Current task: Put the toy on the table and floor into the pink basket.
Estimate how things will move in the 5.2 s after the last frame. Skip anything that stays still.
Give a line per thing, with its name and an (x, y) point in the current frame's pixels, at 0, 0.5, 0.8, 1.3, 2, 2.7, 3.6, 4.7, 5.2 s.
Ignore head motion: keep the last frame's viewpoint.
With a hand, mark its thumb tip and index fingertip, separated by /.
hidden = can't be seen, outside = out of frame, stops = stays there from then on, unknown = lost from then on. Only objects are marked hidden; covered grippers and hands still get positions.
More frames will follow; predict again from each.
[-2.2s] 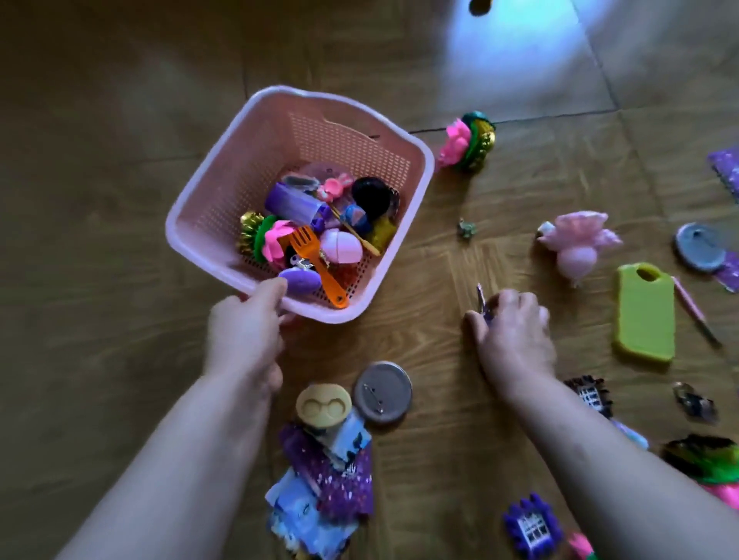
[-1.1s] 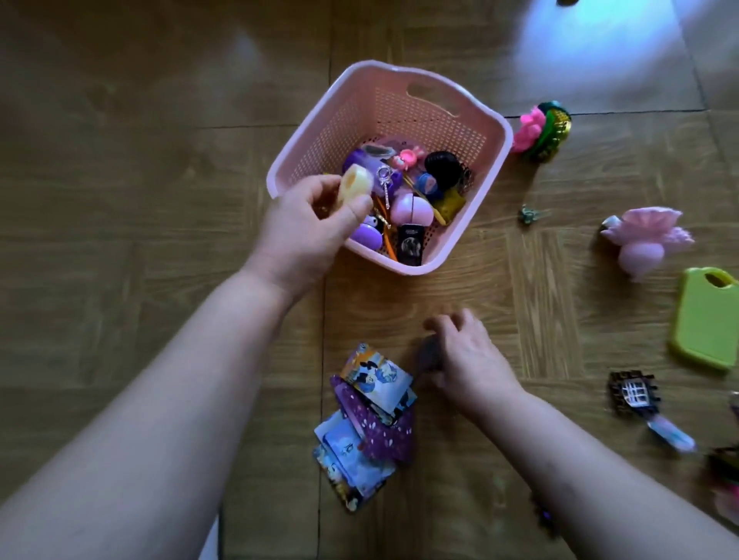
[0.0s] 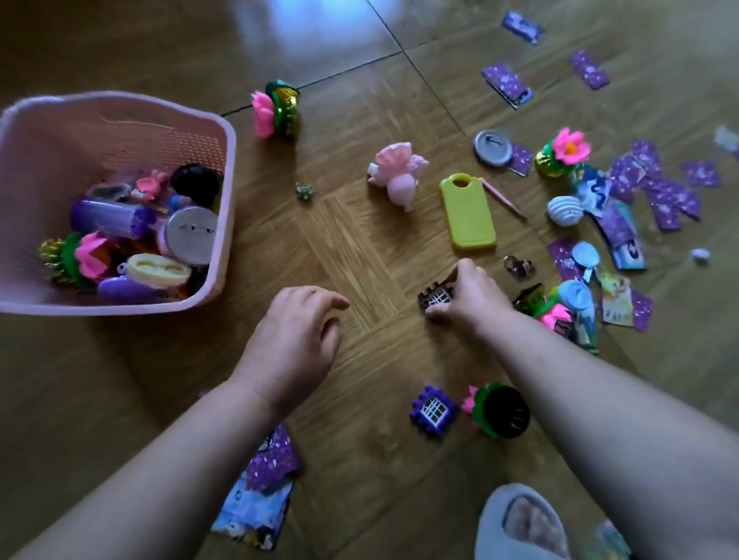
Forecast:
brown toy window block: (438, 299) (549, 293) (546, 403) (550, 318) hidden hidden (197, 188) (206, 208) (206, 208)
small pastel toy bottle: (463, 315) (463, 315) (466, 328) (429, 309) (228, 217) hidden hidden hidden hidden
pink lotus toy with gold base: (497, 410) (497, 410) (491, 410) (508, 310) (428, 343) (406, 267) (175, 268) stops
pink lotus toy with gold base: (545, 309) (545, 309) (545, 309) (501, 294) (437, 271) (440, 252) (147, 187) (136, 195) (136, 195)
Hello Kitty keychain: (563, 328) (563, 328) (563, 328) (507, 319) (427, 306) hidden (418, 296) (430, 302) (507, 371)
purple toy window block: (433, 410) (433, 410) (433, 410) (433, 410) (433, 410) (433, 410) (433, 410) (433, 410) (419, 376)
left hand: (336, 326)/(345, 304) (411, 352)/(432, 326) (447, 350)/(468, 327) (426, 329)/(433, 324) (237, 245)/(256, 237) (167, 228)/(182, 190) (32, 237)/(28, 179) (318, 320)/(341, 303) (429, 421)/(441, 392)
right hand: (425, 310)/(455, 278) (551, 305)/(546, 263) (493, 402)/(528, 400) (507, 326)/(533, 313) (449, 302)/(450, 281) (379, 290)/(419, 248) (93, 206)/(169, 146) (421, 303)/(449, 282) (502, 355)/(511, 349)

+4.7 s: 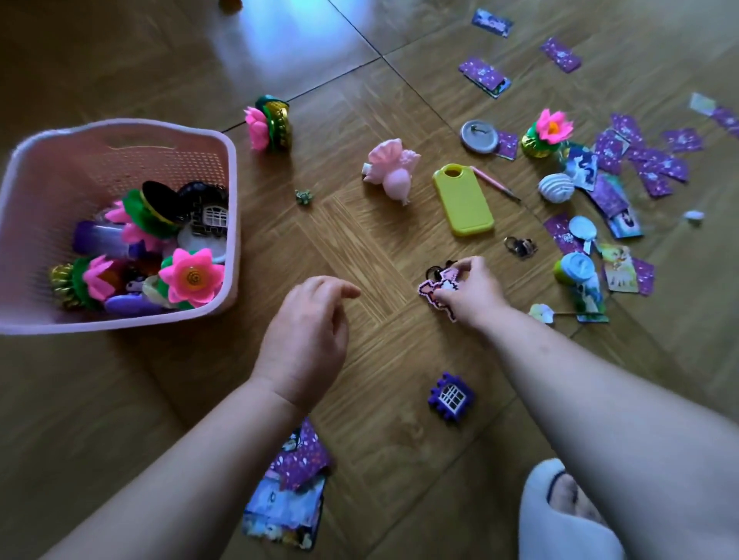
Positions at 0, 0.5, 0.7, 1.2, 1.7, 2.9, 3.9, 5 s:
Hello Kitty keychain: (440, 289) (524, 347) (482, 310) (200, 218) hidden (196, 209) stops
purple toy window block: (450, 397) (437, 361) (431, 344) hidden hidden hidden hidden hidden
pale pink frilly toy: (391, 169) (391, 169) (391, 169) (391, 169) (391, 169) (401, 158) (390, 145) (381, 124)
pink lotus toy with gold base: (268, 126) (268, 126) (268, 126) (268, 126) (268, 126) (268, 126) (270, 113) (330, 44)
left hand: (336, 314)/(355, 295) (453, 406)/(462, 377) (438, 364)/(421, 316) (100, 220)/(72, 182) (178, 155)/(206, 132) (314, 198)/(298, 187) (285, 122)/(249, 108) (62, 165)/(47, 143)
right hand: (431, 292)/(456, 269) (517, 333)/(525, 326) (476, 304)/(481, 299) (183, 201)/(189, 185) (296, 130)/(304, 132) (377, 173)/(384, 158) (353, 162)/(358, 159) (164, 121)/(155, 121)

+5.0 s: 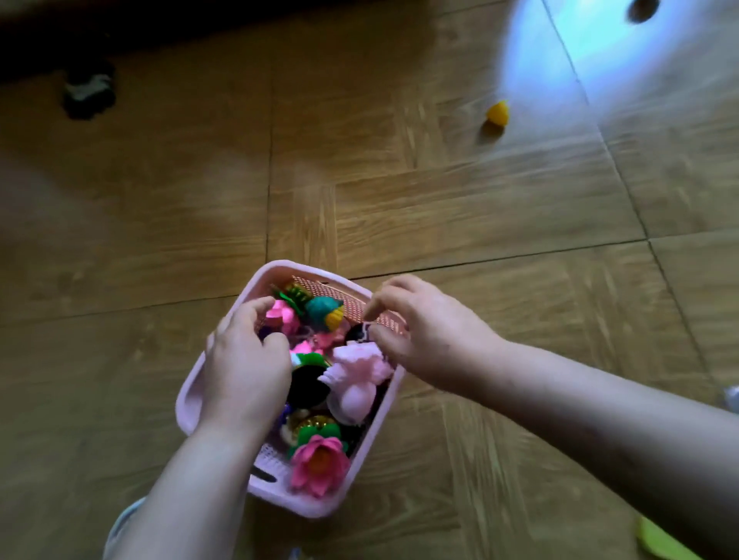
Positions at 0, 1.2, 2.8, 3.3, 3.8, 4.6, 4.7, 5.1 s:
lime green toy cutting board: (663, 540) (672, 466) (578, 328) stops
round silver pin badge: outside outside outside outside outside (537, 373) stops
pink lotus toy with gold base: outside outside outside outside outside (560, 289) stops
thin pink pen: hidden hidden outside (684, 449) (687, 438) (470, 327) (444, 314) (444, 314)
left hand: (275, 338)/(278, 298) (721, 442)/outside outside (688, 482)/(680, 460) (679, 461)/(677, 446) (550, 355)/(543, 304) (596, 387)/(584, 334) (727, 524)/outside
right hand: (366, 331)/(360, 317) (656, 495)/(719, 452) outside outside outside outside outside outside

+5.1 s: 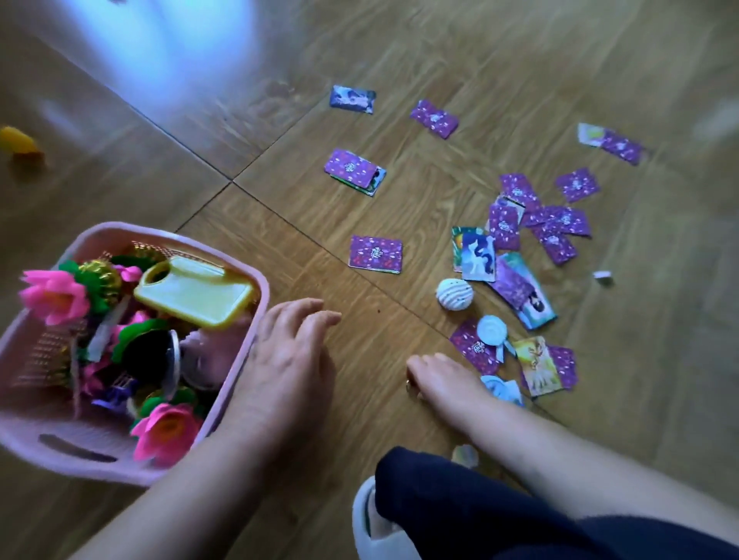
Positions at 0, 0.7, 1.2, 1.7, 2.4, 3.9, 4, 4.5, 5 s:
pink plastic basket: (129, 352) (129, 352) (129, 352) (129, 352) (129, 352) (292, 281) (338, 275) (412, 244) (369, 235)
small dark charm keyring: (412, 386) (562, 340) (507, 347) hidden hidden hidden hidden hidden hidden
yellow dough tub with blue lid: (502, 390) (502, 390) (513, 369) (564, 346) (414, 278) (310, 192) stops
white flower on a thin stick: (465, 456) (465, 456) (465, 456) (470, 398) (355, 255) hidden hidden hidden hidden
white striped toy ball: (454, 294) (454, 294) (454, 294) (454, 294) (389, 262) (231, 184) stops
tiny white cylinder: (602, 275) (602, 275) (602, 275) (602, 275) (602, 275) (602, 275) (602, 275) (578, 232) (539, 159)
left hand: (313, 355)/(328, 324) (417, 357)/(430, 337) (471, 421)/(482, 417) (465, 399)/(469, 383) (358, 275)/(351, 268) (262, 355)/(269, 345) (308, 337)/(315, 330) (399, 283)/(408, 277) (352, 271)/(356, 263)
right hand: (418, 375)/(414, 365) (584, 356)/(583, 338) (505, 370)/(509, 354) (553, 305)/(557, 316) (382, 276)/(403, 247) (475, 267)/(470, 264) (526, 276)/(522, 272) (590, 283)/(610, 265) (534, 160)/(547, 147)

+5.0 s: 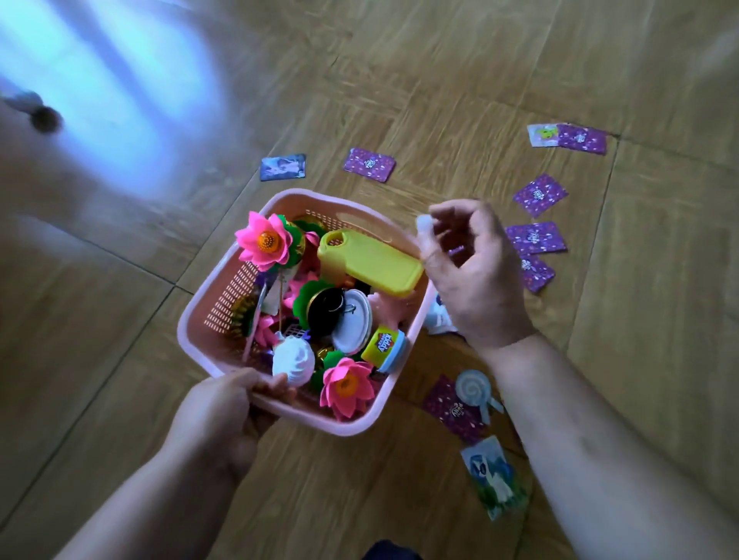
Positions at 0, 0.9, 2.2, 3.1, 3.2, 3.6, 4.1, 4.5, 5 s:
pink plastic basket: (309, 312) (151, 230) (136, 182) (108, 171) (104, 168) (93, 157) (64, 147) (64, 147) (96, 153)
white rounded toy bun: (23, 103) (23, 103) (23, 103) outside (3, 114) (35, 138) (57, 172) stops
yellow toy corn tip: outside outside outside outside outside outside (21, 207) (48, 161) (309, 159)
left hand: (272, 382)/(278, 369) (27, 308)/(48, 303) (39, 122)/(19, 101) (30, 127)/(23, 115) (37, 138)/(38, 133) outside/(33, 99) outside outside (75, 199)/(87, 204)
right hand: (421, 227)/(433, 209) (206, 206)/(206, 232) (157, 185)/(148, 200) (153, 185)/(159, 199) (154, 185)/(160, 199) (154, 177)/(164, 197) (123, 267)/(129, 282) (171, 298)/(172, 308) (166, 460)/(183, 429)

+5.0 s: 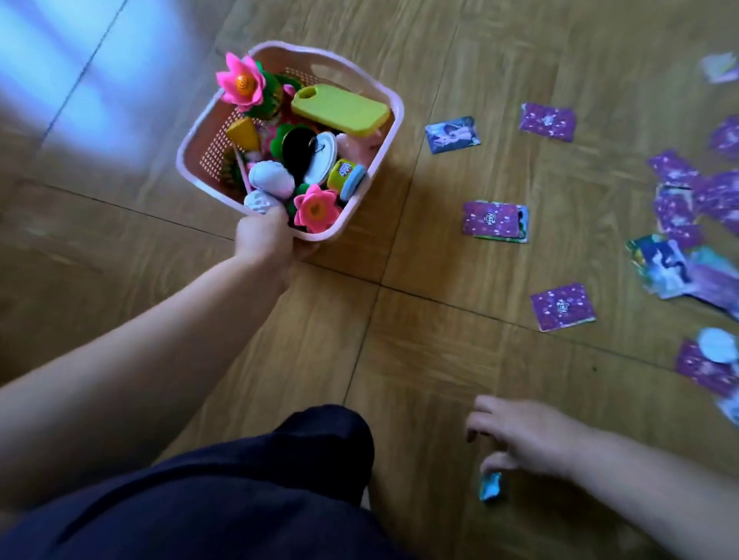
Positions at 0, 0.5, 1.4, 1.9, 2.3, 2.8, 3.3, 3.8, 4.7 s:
pink plastic basket: (291, 141) (389, 198) (440, 201) (569, 163) (580, 167) (707, 201) outside hidden hidden
small turquoise toy piece: (490, 485) (489, 492) (556, 200) stops
left hand: (282, 201)/(288, 205) (365, 279)/(375, 271) (409, 278)/(425, 277) (528, 208)/(538, 213) (616, 206)/(571, 227) (649, 276)/(690, 270) unknown
right hand: (476, 463)/(460, 430) (488, 481)/(469, 459) (565, 216)/(584, 205) (729, 187)/(705, 200) (702, 205)/(680, 211) outside unknown

